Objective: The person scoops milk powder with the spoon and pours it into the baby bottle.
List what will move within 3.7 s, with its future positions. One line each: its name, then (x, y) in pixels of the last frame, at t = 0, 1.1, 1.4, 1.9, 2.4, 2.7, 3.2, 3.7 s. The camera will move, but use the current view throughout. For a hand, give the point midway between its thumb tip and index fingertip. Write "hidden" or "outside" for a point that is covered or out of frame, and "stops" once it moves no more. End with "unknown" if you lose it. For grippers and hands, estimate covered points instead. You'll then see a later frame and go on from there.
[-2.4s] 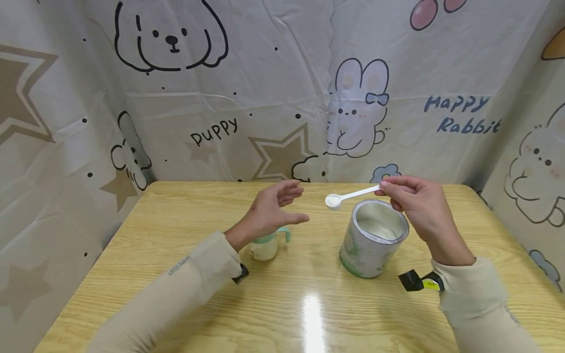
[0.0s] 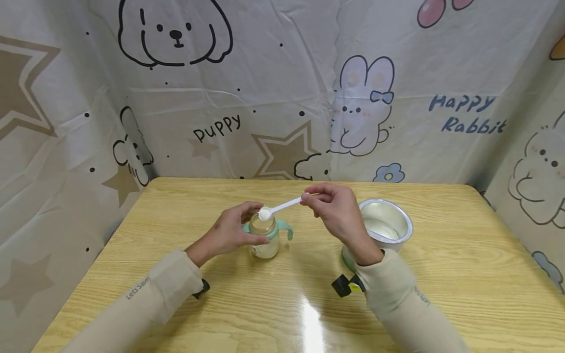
white plastic measuring spoon: (282, 207) (280, 215) (284, 211) (294, 208) (316, 206) (330, 205) (344, 205) (358, 204)
right hand: (302, 195) (300, 212) (304, 207) (319, 200) (342, 196) (355, 194) (369, 195) (384, 195)

